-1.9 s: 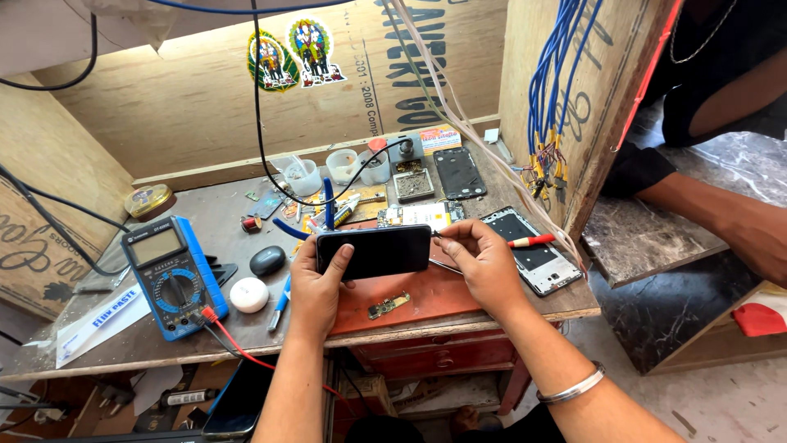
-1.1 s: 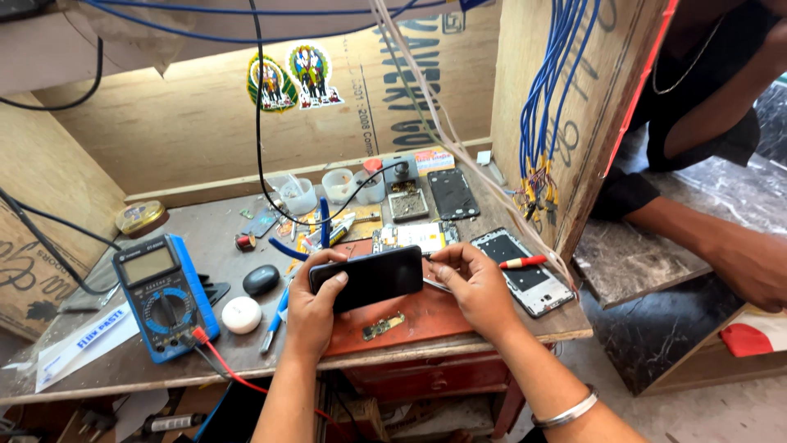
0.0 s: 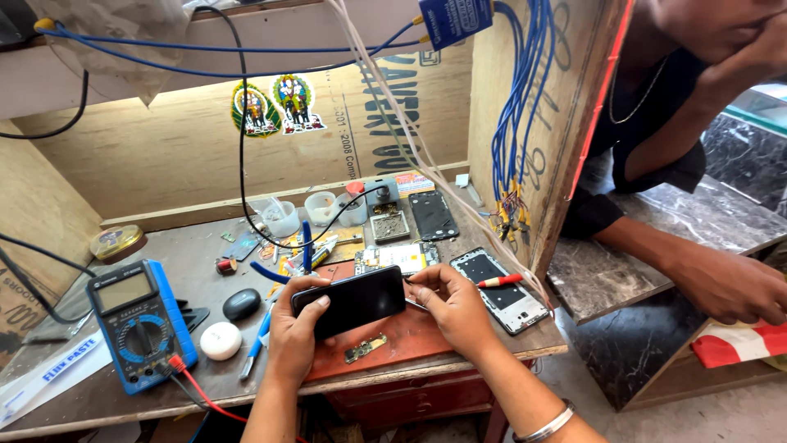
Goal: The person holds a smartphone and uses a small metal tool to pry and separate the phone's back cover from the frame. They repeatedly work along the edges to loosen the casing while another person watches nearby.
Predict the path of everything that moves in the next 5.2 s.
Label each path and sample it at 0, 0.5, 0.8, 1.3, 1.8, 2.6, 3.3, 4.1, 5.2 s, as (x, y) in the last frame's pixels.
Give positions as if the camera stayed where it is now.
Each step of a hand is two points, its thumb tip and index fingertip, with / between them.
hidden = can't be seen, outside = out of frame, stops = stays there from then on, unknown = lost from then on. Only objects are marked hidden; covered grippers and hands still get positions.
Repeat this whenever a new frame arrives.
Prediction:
blue smartphone with black screen: (349, 302) (350, 303) (350, 300) (352, 301) (352, 300) (331, 300) (341, 304) stops
metal tweezers: (418, 306) (418, 308) (419, 305) (419, 304) (420, 303) (403, 310) (405, 294) stops
left hand: (325, 299)/(325, 286) (328, 303)/(323, 279) (328, 301)/(321, 279) (328, 301)/(319, 280) (326, 297)/(316, 274) (297, 300)/(287, 280) (312, 300)/(304, 284) stops
right hand: (416, 288)/(413, 283) (415, 290)/(413, 287) (416, 289)/(414, 284) (421, 294)/(419, 290) (417, 297)/(415, 290) (412, 311)/(408, 306) (413, 306)/(410, 302) stops

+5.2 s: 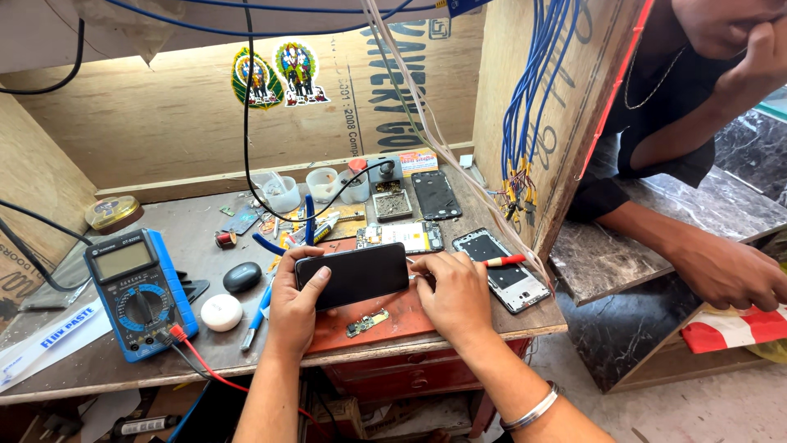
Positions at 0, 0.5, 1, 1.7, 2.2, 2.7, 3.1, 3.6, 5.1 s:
blue smartphone with black screen: (352, 276) (352, 274) (359, 269) (377, 270) (372, 269) (372, 271) (369, 275) (370, 273) (380, 268)
left hand: (326, 270)/(320, 253) (327, 270)/(318, 252) (332, 265)/(324, 250) (349, 275)/(342, 254) (343, 268)/(321, 231) (360, 283)/(324, 222) (361, 288)/(333, 231) (354, 280)/(327, 227) (345, 266)/(344, 239)
right hand: (418, 278)/(415, 270) (421, 265)/(416, 254) (415, 268)/(415, 241) (412, 281)/(416, 261) (408, 290)/(411, 276) (404, 299)/(404, 282) (395, 307)/(401, 287) (398, 300)/(402, 282) (411, 272)/(415, 259)

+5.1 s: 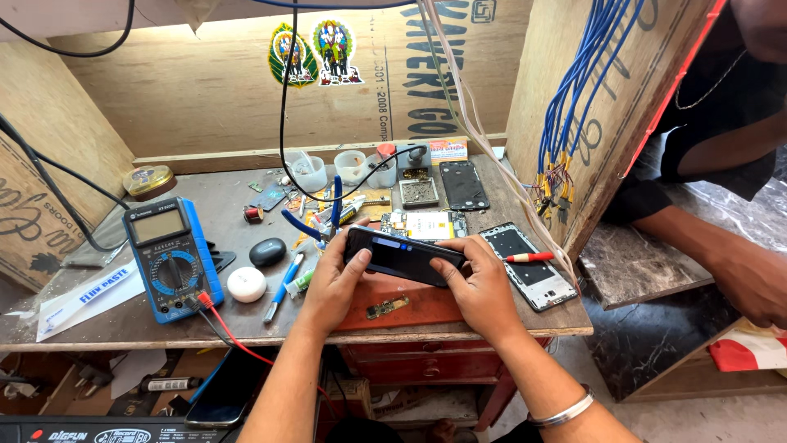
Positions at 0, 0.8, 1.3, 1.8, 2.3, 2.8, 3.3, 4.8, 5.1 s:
blue smartphone with black screen: (403, 257) (402, 262) (391, 263) (391, 265) (406, 262) (385, 308) (395, 296) (367, 191) (357, 178)
left hand: (367, 251)/(368, 224) (387, 277)/(374, 227) (381, 284)/(367, 225) (378, 281)/(367, 227) (378, 270)/(370, 233) (361, 301)/(348, 284) (368, 290)/(352, 277) (335, 184)/(329, 173) (334, 190)/(330, 175)
right hand: (436, 263)/(441, 250) (409, 288)/(419, 237) (403, 288)/(399, 241) (401, 289)/(411, 233) (424, 270)/(447, 224) (421, 300)/(424, 284) (436, 282)/(446, 263) (434, 194)/(430, 174) (435, 192)/(433, 175)

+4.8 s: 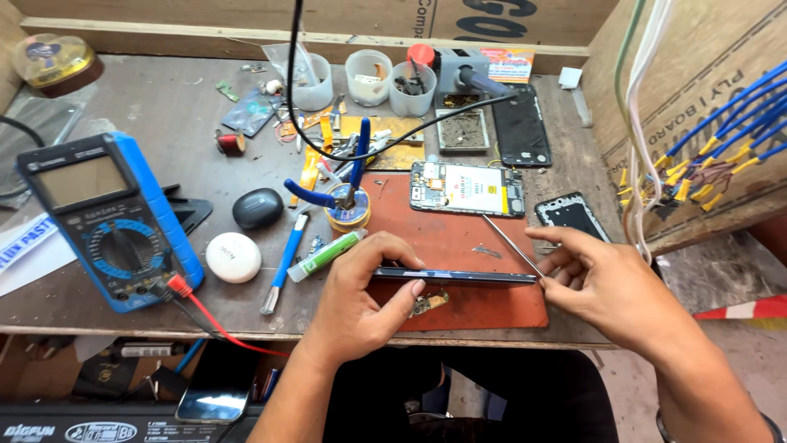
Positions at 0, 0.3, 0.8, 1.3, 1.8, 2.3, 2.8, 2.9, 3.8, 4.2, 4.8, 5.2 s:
blue smartphone with black screen: (453, 277) (454, 285) (459, 299) (464, 308) (462, 308) (458, 309) (458, 306) (457, 306) (452, 311) (448, 315) (443, 308) (444, 306)
metal tweezers: (514, 247) (514, 244) (497, 248) stops
small thin metal pry piece: (487, 251) (487, 251) (486, 258) (503, 244) (523, 229) (455, 297) (446, 296) (445, 296) (438, 302) (436, 299) stops
left hand: (417, 286)/(410, 269) (415, 297)/(412, 276) (420, 309)/(419, 287) (423, 318)/(419, 297) (426, 317)/(419, 299) (428, 316)/(421, 298) (428, 314)/(423, 294) (428, 314)/(423, 295) (427, 318)/(422, 299) (426, 324)/(421, 303) (422, 319)/(415, 300) (420, 317)/(413, 300)
right hand: (543, 281)/(536, 237) (543, 276)/(540, 238) (506, 267)/(499, 247) (511, 269)/(497, 252) (527, 242)/(535, 220) (480, 312)/(482, 294) (467, 312)/(464, 294) (467, 312)/(464, 294) (468, 317)/(459, 311) (466, 309)/(452, 298) (459, 298)/(445, 285) (461, 308)/(451, 294)

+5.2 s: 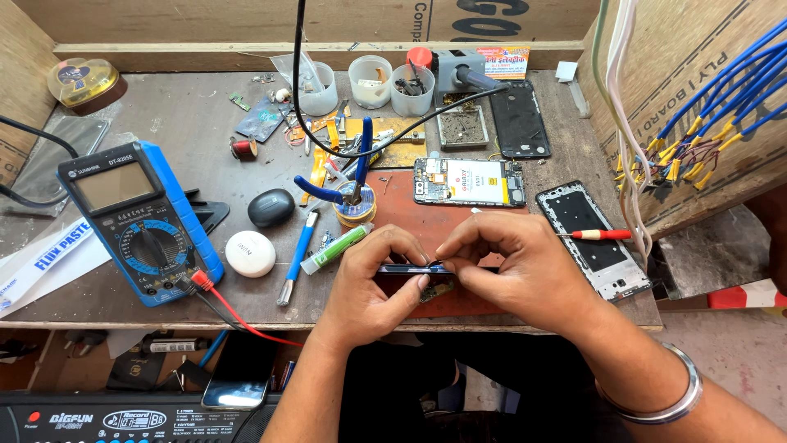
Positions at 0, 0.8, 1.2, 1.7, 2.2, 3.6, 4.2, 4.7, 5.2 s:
left hand: (422, 279)/(415, 263) (425, 280)/(417, 265) (423, 285)/(415, 269) (421, 282)/(410, 266) (423, 280)/(411, 264) (423, 283)/(414, 269) (423, 284)/(413, 269) (424, 262)/(413, 247) (426, 264)/(411, 247)
right hand: (459, 269)/(449, 257) (453, 278)/(448, 270) (452, 274)/(441, 266) (450, 268)/(435, 262) (451, 273)/(439, 265) (449, 268)/(434, 268) (445, 270)/(432, 269) (463, 254)/(455, 242) (455, 253)/(446, 241)

